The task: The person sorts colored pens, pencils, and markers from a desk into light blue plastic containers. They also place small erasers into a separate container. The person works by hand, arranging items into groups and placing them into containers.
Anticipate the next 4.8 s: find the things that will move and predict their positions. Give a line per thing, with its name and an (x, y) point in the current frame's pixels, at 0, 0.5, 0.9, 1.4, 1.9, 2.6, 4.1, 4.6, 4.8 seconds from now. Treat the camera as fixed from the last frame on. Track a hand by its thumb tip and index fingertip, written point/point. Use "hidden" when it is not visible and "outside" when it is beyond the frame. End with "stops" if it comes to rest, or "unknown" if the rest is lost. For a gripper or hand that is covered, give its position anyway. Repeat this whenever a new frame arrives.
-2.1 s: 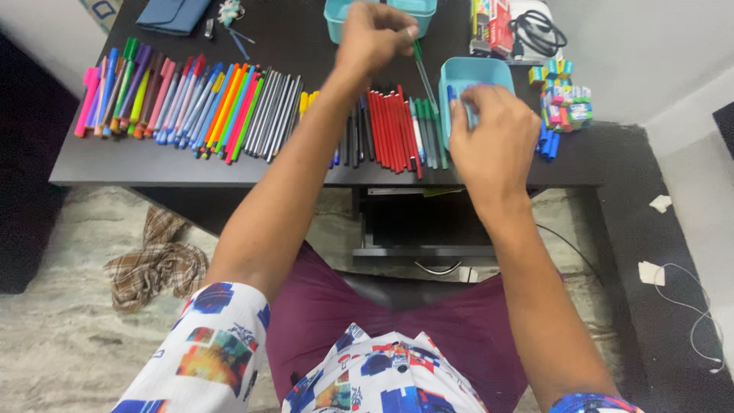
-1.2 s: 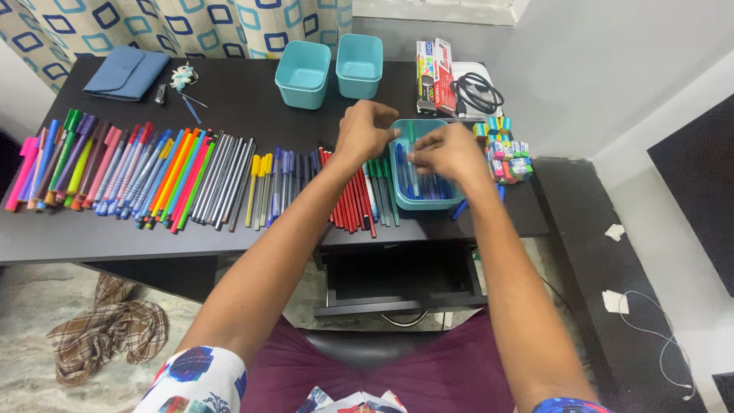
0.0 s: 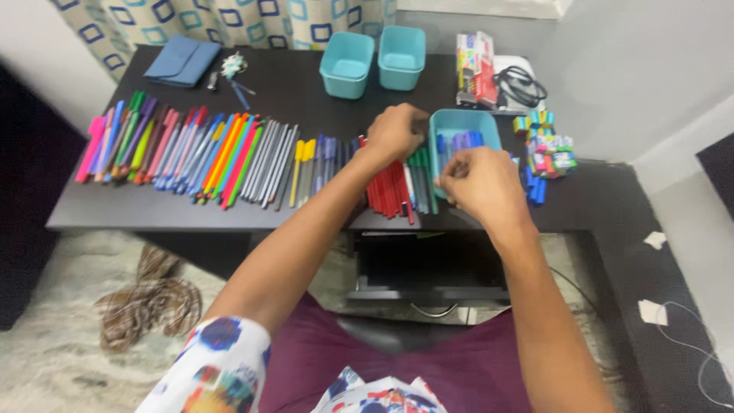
green-capped pen: (430, 180) (430, 180) (435, 166) (465, 136) (442, 150) hidden hidden hidden hidden
green-capped pen: (422, 180) (422, 180) (422, 180) (422, 180) (422, 180) (422, 180) (469, 133) (453, 152) (444, 155)
left hand: (418, 139)/(425, 119) (417, 144)/(427, 118) (430, 133)/(424, 115) (436, 129)/(431, 100) (434, 138)/(430, 112) (414, 145)/(423, 134) (444, 136)/(430, 97) (437, 149)/(429, 105) (441, 139)/(431, 114)
right hand: (439, 181)/(448, 183) (435, 200)/(435, 190) (441, 192)/(443, 179) (476, 148)/(498, 138) (446, 162)/(461, 149) (417, 191)/(422, 185) (471, 154)/(474, 133) (456, 174)/(460, 148) (450, 177)/(456, 152)

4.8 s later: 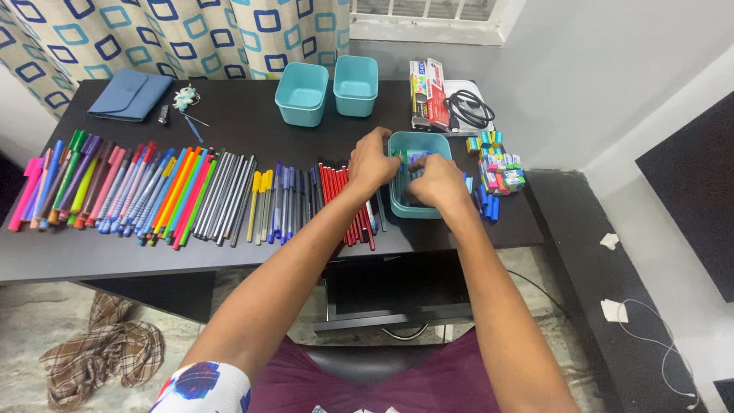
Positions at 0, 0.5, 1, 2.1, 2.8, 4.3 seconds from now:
green-capped pen: (381, 206) (381, 206) (372, 191) (410, 179) hidden hidden
white and blue pen: (370, 210) (370, 210) (370, 210) (370, 210) (370, 210) (427, 182)
left hand: (400, 159)/(387, 135) (370, 161)/(375, 148) (368, 170)/(377, 164) (399, 160)/(390, 131) (351, 160)/(358, 149) (394, 157)/(393, 143)
right hand: (411, 196)/(415, 170) (392, 185)/(395, 180) (378, 211)/(378, 214) (423, 189)/(427, 175) (387, 173)/(391, 168) (433, 173)/(433, 164)

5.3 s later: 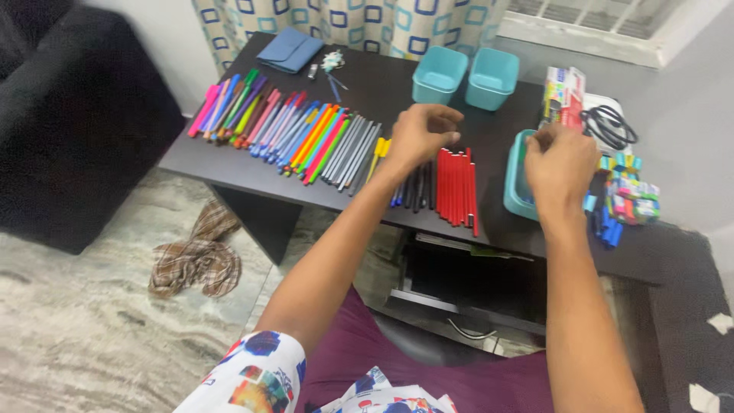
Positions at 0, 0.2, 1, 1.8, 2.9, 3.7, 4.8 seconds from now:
blue-capped pen: hidden hidden (402, 167) (534, 143) (556, 182) hidden hidden
left hand: (455, 137)/(457, 118) (400, 150)/(398, 134) (388, 204)/(385, 117) (519, 185)/(533, 117) (535, 177)/(553, 160) (439, 150)/(440, 132) (403, 213)/(396, 136)
right hand: (529, 139)/(535, 139) (457, 140)/(459, 136) (408, 123)/(402, 112) (539, 116)/(545, 92) (576, 171)/(577, 164) (469, 135)/(468, 131) (416, 138)/(418, 123)

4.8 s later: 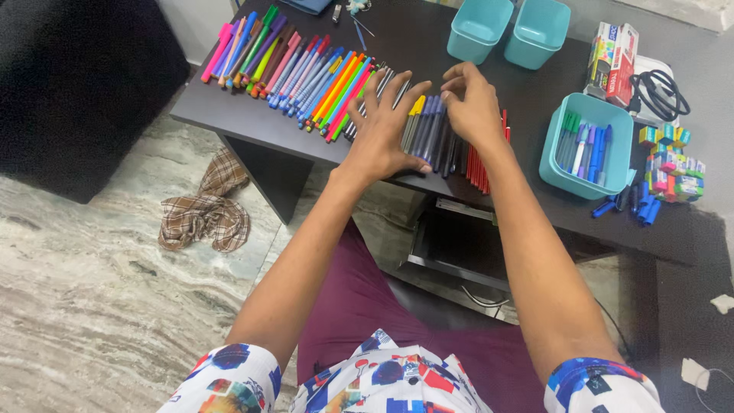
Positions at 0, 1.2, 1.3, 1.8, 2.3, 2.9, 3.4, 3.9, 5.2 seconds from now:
blue-capped pen: (435, 134) (600, 161) (595, 161) (583, 153) (581, 150) (569, 137) hidden hidden hidden
blue-capped pen: hidden (434, 136) (434, 136) (434, 136) (434, 136) (434, 136) (434, 136) (434, 136) (631, 105)
left hand: (426, 176)/(428, 88) (577, 134)/(578, 113) (575, 129)/(580, 98) (564, 123)/(589, 94) (555, 123)/(573, 93) (558, 105)/(558, 73) (461, 176)/(473, 96) (418, 189)/(428, 91) (551, 132)/(560, 101)
right hand: (446, 94)/(449, 76) (609, 132)/(627, 108) (598, 134)/(622, 113) (597, 133)/(603, 128) (594, 133)/(594, 125) (578, 117)/(577, 108) (522, 102)/(520, 90) (460, 105)/(450, 86) (633, 96)/(686, 55)

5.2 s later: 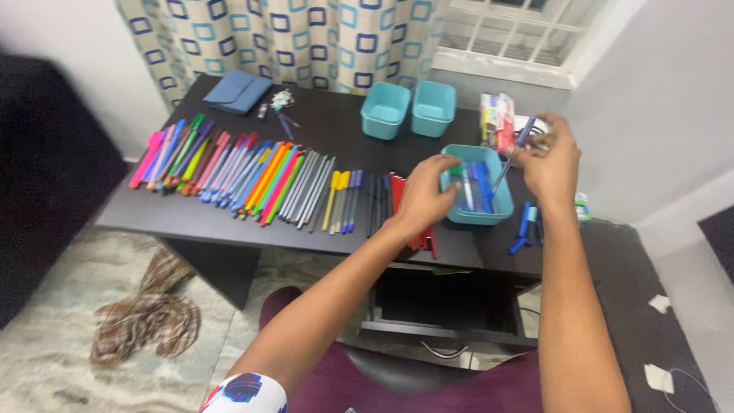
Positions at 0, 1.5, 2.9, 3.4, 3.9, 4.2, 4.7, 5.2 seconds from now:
blue-capped pen: (513, 155) (484, 184) hidden hidden hidden hidden hidden hidden
black pen: (370, 205) (370, 205) (390, 171) (511, 125) (522, 164) (501, 174) (496, 192) (492, 191)
left hand: (457, 186)/(457, 162) (441, 168)/(437, 150) (385, 217)/(369, 130) (461, 179)/(460, 143) (470, 217)/(468, 138) (471, 218)/(460, 141) (470, 219)/(455, 145) (469, 219)/(472, 141)
right hand: (508, 150)/(533, 117) (481, 156)/(482, 150) (387, 154)/(393, 130) (509, 125)/(549, 78) (518, 161)/(538, 125) (496, 170)/(507, 144) (485, 186)/(489, 171) (490, 170)/(492, 164)

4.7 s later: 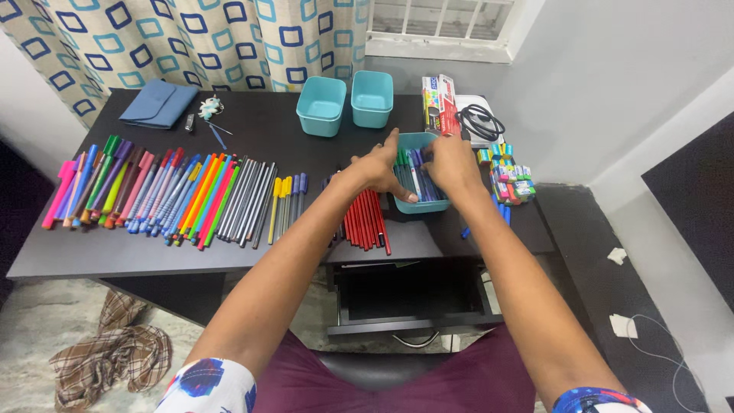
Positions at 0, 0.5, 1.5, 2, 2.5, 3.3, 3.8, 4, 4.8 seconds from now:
black pen: (435, 174) (429, 174) (413, 172) (413, 172) hidden hidden hidden hidden hidden
blue-capped pen: (302, 198) (302, 198) (302, 198) (317, 172) (441, 138) (460, 166) (444, 163) (435, 165) hidden
left hand: (412, 205)/(391, 128) (410, 206)/(403, 123) (297, 248)/(262, 148) (310, 223)/(257, 126) (405, 196)/(381, 115) (413, 213)/(399, 122) (411, 214)/(398, 130) (410, 213)/(395, 130) (354, 219)/(327, 131)
right hand: (425, 168)/(427, 152) (425, 152)/(427, 146) (310, 175)/(290, 151) (311, 159)/(308, 138) (432, 133)/(456, 106) (463, 152)/(470, 142) (440, 154)/(451, 141) (434, 154)/(442, 145) (373, 153)/(378, 147)

